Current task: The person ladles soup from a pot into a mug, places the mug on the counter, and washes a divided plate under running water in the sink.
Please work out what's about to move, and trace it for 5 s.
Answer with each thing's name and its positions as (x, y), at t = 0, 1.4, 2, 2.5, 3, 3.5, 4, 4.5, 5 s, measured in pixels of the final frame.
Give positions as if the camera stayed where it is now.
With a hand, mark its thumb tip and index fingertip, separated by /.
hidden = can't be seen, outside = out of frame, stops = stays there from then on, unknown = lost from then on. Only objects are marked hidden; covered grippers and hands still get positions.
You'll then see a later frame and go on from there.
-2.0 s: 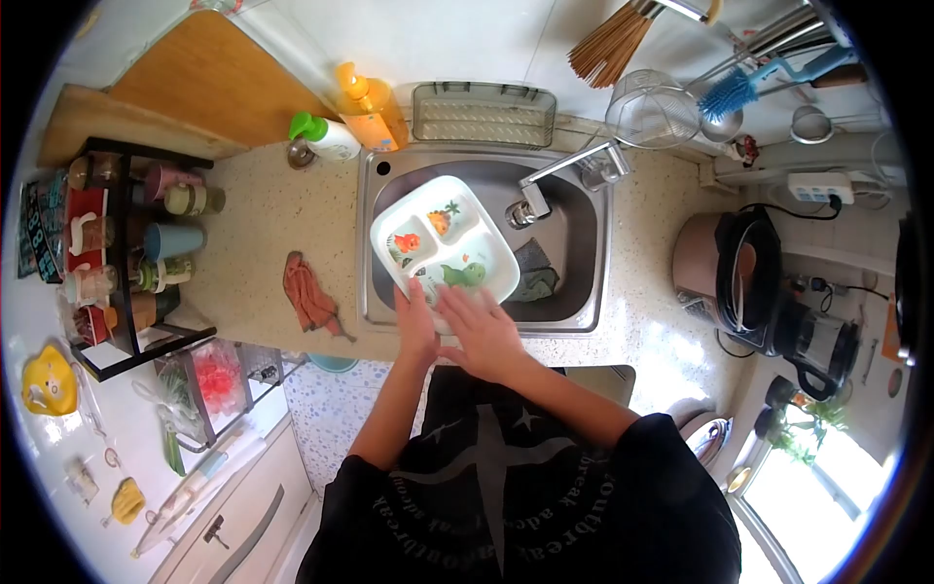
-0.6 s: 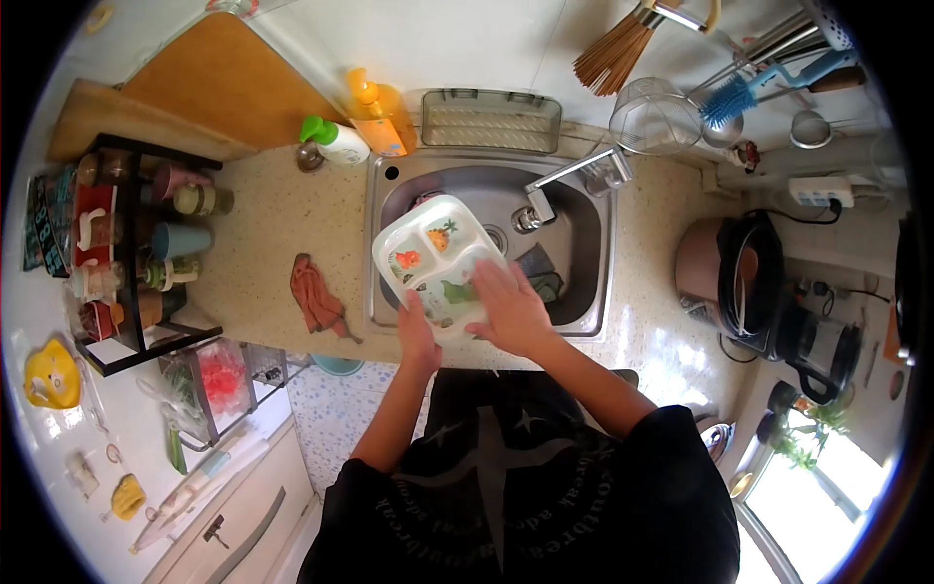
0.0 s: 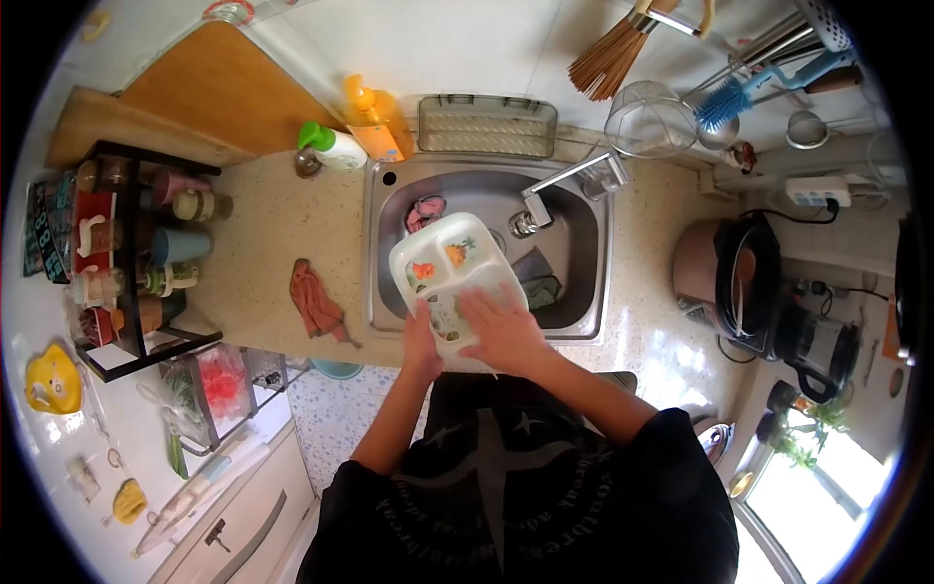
white divided plate with dinosaur pictures: (458, 285) (486, 311) (475, 273) (448, 271) (450, 269) (479, 268) (483, 257) (508, 246) (504, 244)
left hand: (420, 299)/(433, 290) (449, 311)/(464, 310) (425, 294)/(451, 281) (415, 285)/(425, 279) (420, 283)/(425, 274) (451, 272)/(458, 267) (462, 262)/(474, 258) (485, 253)/(500, 247) (487, 247)/(489, 242)
right hand: (461, 349)/(467, 300) (474, 301)/(490, 243) (434, 343)/(437, 294) (488, 312)/(500, 272) (483, 336)/(483, 304) (564, 187)/(583, 162) (523, 216)/(512, 212) (526, 236)/(522, 230) (512, 282)/(515, 261)

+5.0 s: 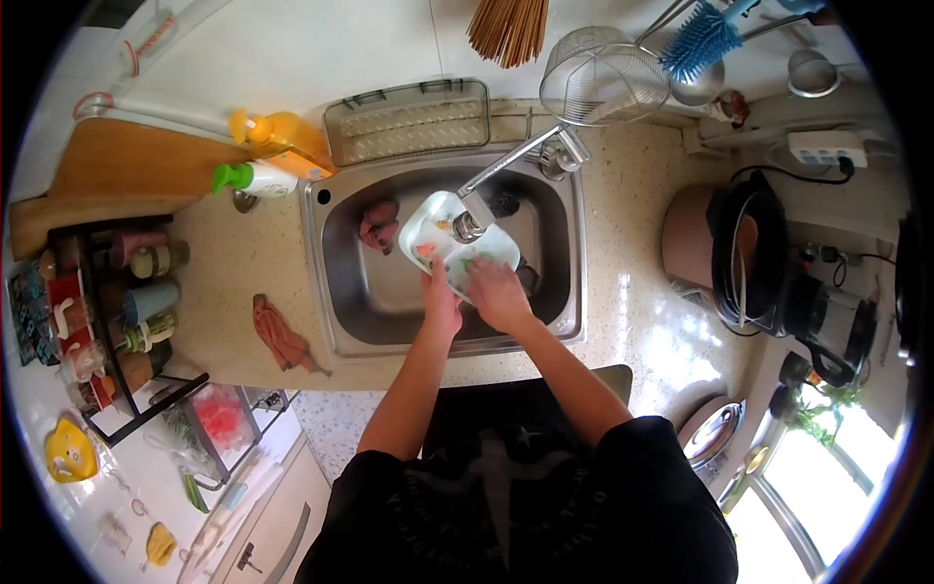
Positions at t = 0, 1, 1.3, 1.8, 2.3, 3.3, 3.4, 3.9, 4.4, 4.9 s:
white divided plate with dinosaur pictures: (457, 248) (430, 241) (434, 242) (464, 255) (472, 280) (472, 297) (472, 297) (459, 285) (461, 257) (475, 255)
left hand: (435, 256)/(441, 248) (402, 265)/(417, 248) (409, 270)/(416, 256) (421, 262)/(435, 257) (435, 258)/(447, 263) (443, 268)/(445, 280) (442, 269)/(445, 279) (420, 265)/(431, 271) (438, 249)/(434, 245) (463, 279)/(453, 253)
right hand: (471, 290)/(473, 264) (464, 311)/(454, 284) (463, 273)/(464, 245) (453, 325)/(450, 294) (479, 289)/(487, 254) (453, 245)/(483, 233) (455, 245)/(485, 229) (483, 239)/(487, 235) (474, 272)/(474, 244) (457, 253)/(455, 238)

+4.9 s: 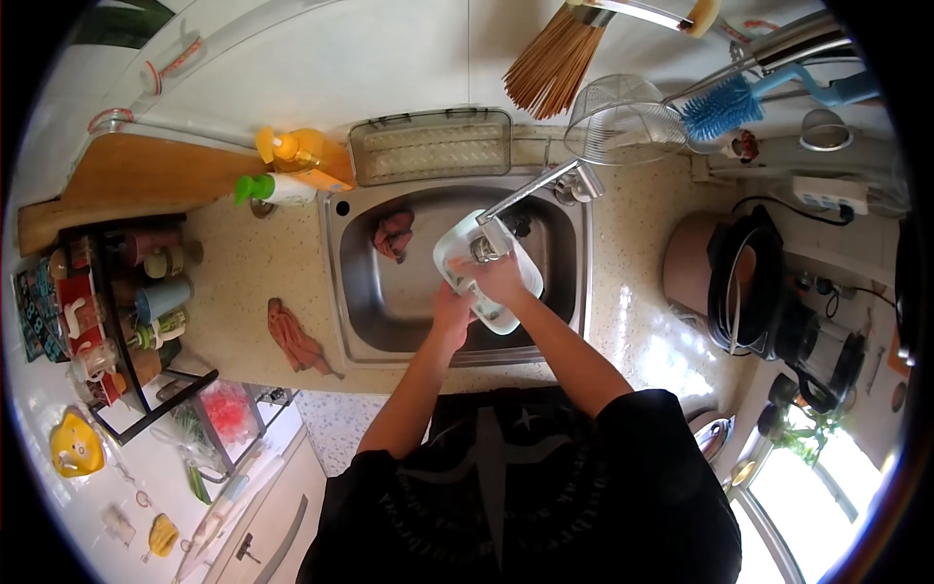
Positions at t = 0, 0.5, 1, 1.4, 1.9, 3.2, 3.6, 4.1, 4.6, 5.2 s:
white divided plate with dinosaur pictures: (487, 273) (496, 279) (500, 285) (489, 278) (457, 250) (457, 250) (453, 254) (457, 267) (465, 269) (475, 269)
left hand: (476, 296)/(467, 269) (472, 285)/(472, 272) (472, 301)/(472, 276) (464, 300)/(462, 268) (453, 288)/(447, 258) (446, 298)/(455, 276) (442, 286)/(449, 259) (446, 302)/(454, 274) (457, 302)/(461, 283) (463, 300)/(470, 294)
right hand: (470, 269)/(469, 254) (464, 287)/(457, 264) (473, 302)/(461, 281) (474, 296)/(457, 261) (488, 302)/(488, 270) (458, 314)/(451, 279) (489, 319)/(476, 290) (484, 278)/(489, 269) (477, 299)/(482, 267) (471, 328)/(464, 299)

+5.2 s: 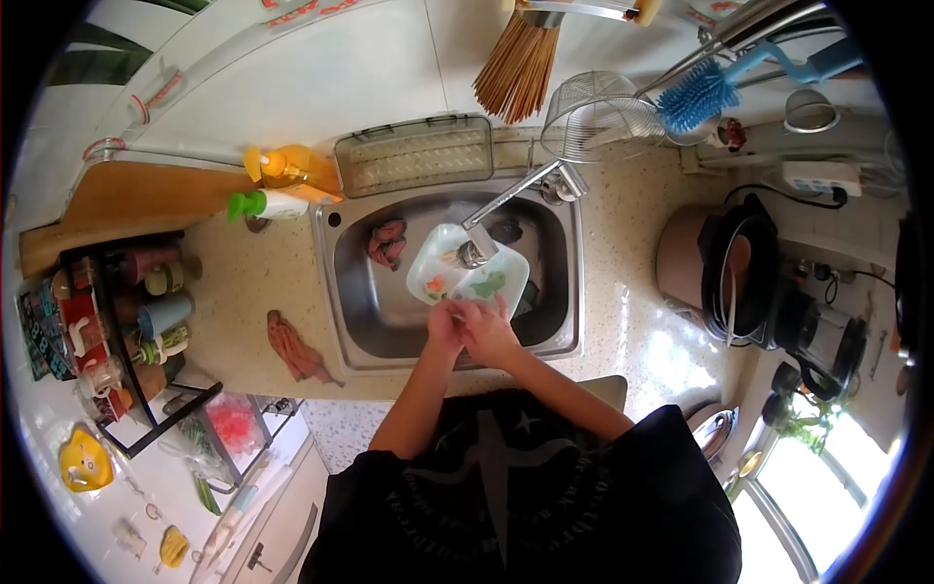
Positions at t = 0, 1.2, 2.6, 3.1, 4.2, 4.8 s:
white divided plate with dinosaur pictures: (467, 273) (453, 258) (478, 291) (480, 305) stops
left hand: (456, 304)/(463, 298) (430, 286)/(413, 261) (454, 287)/(453, 281) (458, 286)/(444, 278) (453, 295)/(437, 260) (442, 278)/(438, 268)
right hand: (464, 331)/(456, 304) (500, 250)/(483, 243) (490, 271)/(501, 236) (474, 272)/(493, 247) (494, 285)/(493, 255) (480, 283)/(501, 248)

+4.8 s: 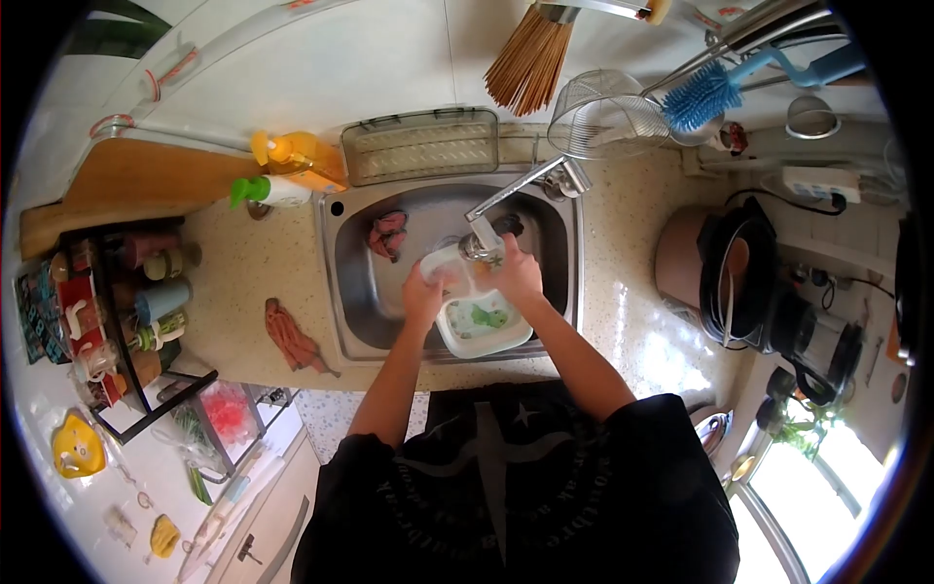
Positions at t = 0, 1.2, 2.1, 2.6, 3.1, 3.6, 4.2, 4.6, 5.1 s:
white divided plate with dinosaur pictures: (476, 299) (470, 293) (441, 268) (455, 272) (452, 268) (431, 274) (425, 275) (416, 278) (409, 286)
left hand: (443, 270)/(438, 261) (435, 292)/(439, 288) (415, 304)/(419, 292) (422, 316)/(423, 287) (438, 317)/(435, 288) (427, 325)/(421, 297) (427, 327)/(420, 302) (428, 328)/(413, 305) (426, 348)/(400, 317)
right hand: (481, 276)/(502, 242) (484, 255)/(491, 248) (493, 269)/(489, 249) (490, 234)/(483, 223) (512, 198)/(520, 154) (513, 196)/(528, 161) (450, 325)/(447, 301) (414, 314)/(425, 293) (423, 332)/(411, 305)

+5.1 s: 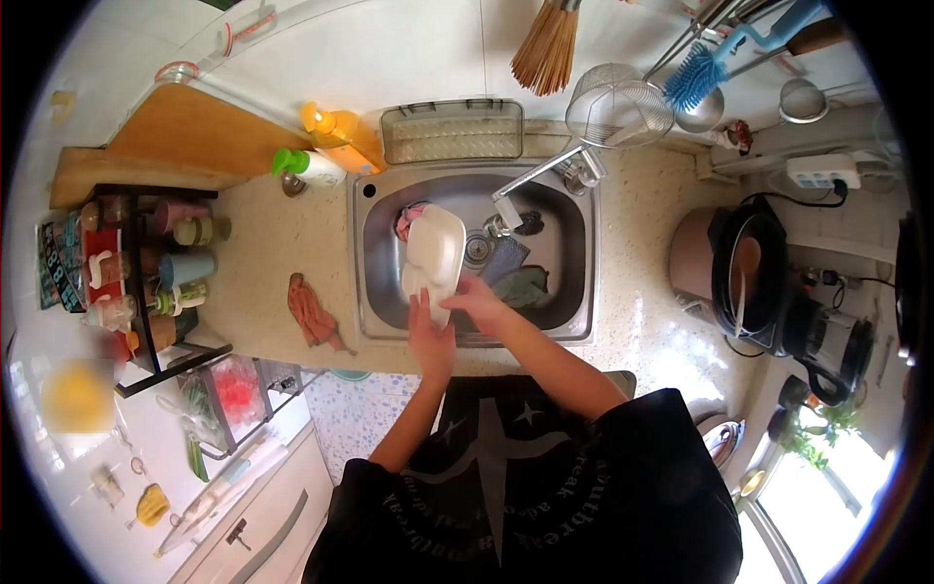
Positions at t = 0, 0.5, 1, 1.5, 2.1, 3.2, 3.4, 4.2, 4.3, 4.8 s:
white divided plate with dinosaur pictures: (433, 261) (438, 279) (452, 292) (442, 298) (403, 293) (579, 465) (587, 506) (619, 560) (621, 560) (626, 574)
left hand: (445, 324)/(422, 290) (448, 343)/(435, 312) (457, 350)/(452, 322) (436, 356)/(429, 324) (365, 328)/(382, 315) (551, 452)/(565, 428) (570, 496)/(580, 475) (624, 552)/(627, 543) (628, 550)/(631, 542) (638, 568)/(637, 563)
right hand: (444, 304)/(433, 281) (459, 323)/(439, 292) (477, 331)/(454, 298) (453, 337)/(440, 303) (475, 325)/(475, 312) (586, 501)/(583, 493) (585, 537)/(581, 530) (567, 578)/(570, 573) (572, 580)/(575, 575) outside

